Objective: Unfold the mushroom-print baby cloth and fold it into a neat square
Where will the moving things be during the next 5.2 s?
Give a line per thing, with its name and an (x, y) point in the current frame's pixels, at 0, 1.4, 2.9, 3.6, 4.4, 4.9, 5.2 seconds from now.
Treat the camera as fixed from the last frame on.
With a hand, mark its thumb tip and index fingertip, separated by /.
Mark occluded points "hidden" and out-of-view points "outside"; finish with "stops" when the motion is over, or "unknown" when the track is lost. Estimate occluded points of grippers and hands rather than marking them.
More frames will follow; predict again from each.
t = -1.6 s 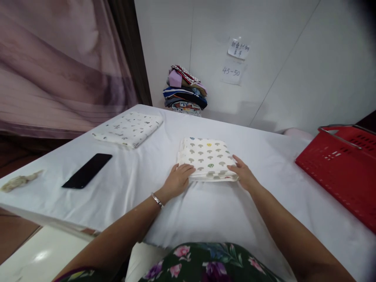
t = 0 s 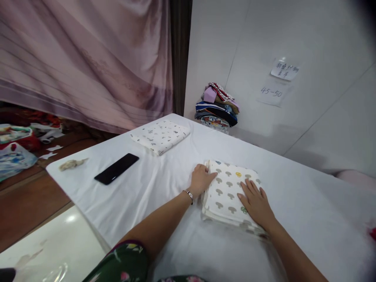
mushroom-print baby cloth: (233, 194) (236, 197) (240, 167) (226, 201) stops
left hand: (215, 174)/(208, 172) (209, 171)/(207, 163) (204, 175)/(207, 166) (197, 226)/(205, 216) (202, 242)/(203, 236) (213, 193)/(213, 179) (208, 189)/(209, 179)
right hand: (241, 195)/(241, 184) (250, 176)/(258, 171) (284, 208)/(285, 192) (257, 246)/(251, 226) (252, 248)/(247, 226) (233, 247)/(226, 228) (236, 256)/(230, 237)

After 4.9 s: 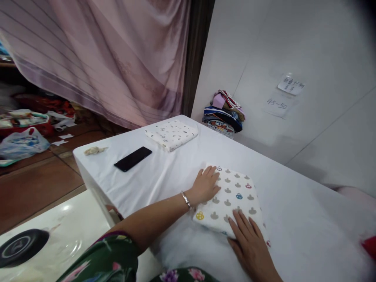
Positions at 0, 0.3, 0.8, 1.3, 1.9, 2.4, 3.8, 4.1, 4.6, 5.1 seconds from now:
mushroom-print baby cloth: (229, 199) (230, 198) (226, 199) (254, 206) (254, 203) (258, 204) (262, 205) stops
left hand: (219, 188)/(219, 177) (214, 185)/(215, 177) (210, 172)/(201, 161) (222, 196)/(213, 189) (231, 197)/(226, 194) (242, 224)/(239, 216) (242, 214)/(239, 214) (243, 210)/(239, 212) (243, 205)/(239, 207) (242, 208)/(244, 209)
right hand: (233, 238)/(229, 220) (236, 246)/(232, 227) (256, 227)/(260, 212) (277, 190)/(278, 182) (273, 226)/(276, 214) (275, 215)/(271, 208) (253, 213)/(250, 213) (252, 214)/(249, 209) (252, 215)/(247, 210) (241, 218)/(243, 209)

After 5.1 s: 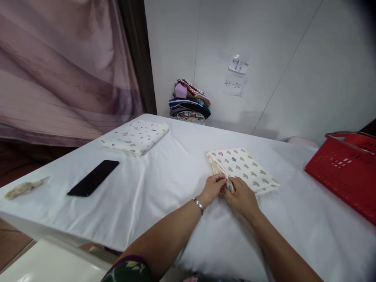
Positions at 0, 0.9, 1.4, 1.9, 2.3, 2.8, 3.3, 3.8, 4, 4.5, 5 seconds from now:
left hand: (226, 180)/(228, 180) (223, 174)/(221, 179) stops
right hand: (227, 189)/(227, 181) (238, 184)/(234, 176) (228, 188)/(226, 179) (233, 185)/(229, 177) (232, 185)/(229, 176) (237, 183)/(236, 174) (239, 183)/(236, 174) (229, 178)/(228, 174) (225, 171)/(225, 174) stops

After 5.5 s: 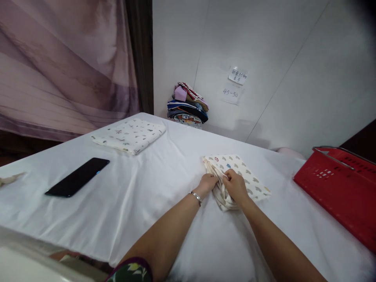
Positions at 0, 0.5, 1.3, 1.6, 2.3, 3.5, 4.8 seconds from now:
left hand: (218, 181)/(216, 182) (219, 178)/(216, 181) (220, 172)/(216, 179) (220, 175)/(217, 180) (220, 181)/(220, 183) (222, 180)/(219, 183) unknown
right hand: (226, 177)/(225, 179) (223, 178)/(224, 179) (222, 176)/(218, 181) (243, 163)/(243, 162) (237, 158)/(241, 162) (221, 161)/(221, 156) (218, 163)/(217, 157)

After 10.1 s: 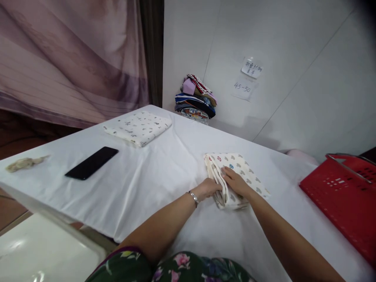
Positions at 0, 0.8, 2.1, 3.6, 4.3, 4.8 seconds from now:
left hand: (223, 190)/(218, 188) (222, 187)/(220, 189) (218, 176)/(216, 184) (215, 182)/(214, 187) (217, 185)/(215, 187) (218, 181)/(216, 186)
right hand: (223, 174)/(221, 168) (222, 177)/(220, 177) (222, 183)/(221, 182) (220, 187)/(220, 185) (225, 186)/(222, 183) (224, 188)/(221, 184)

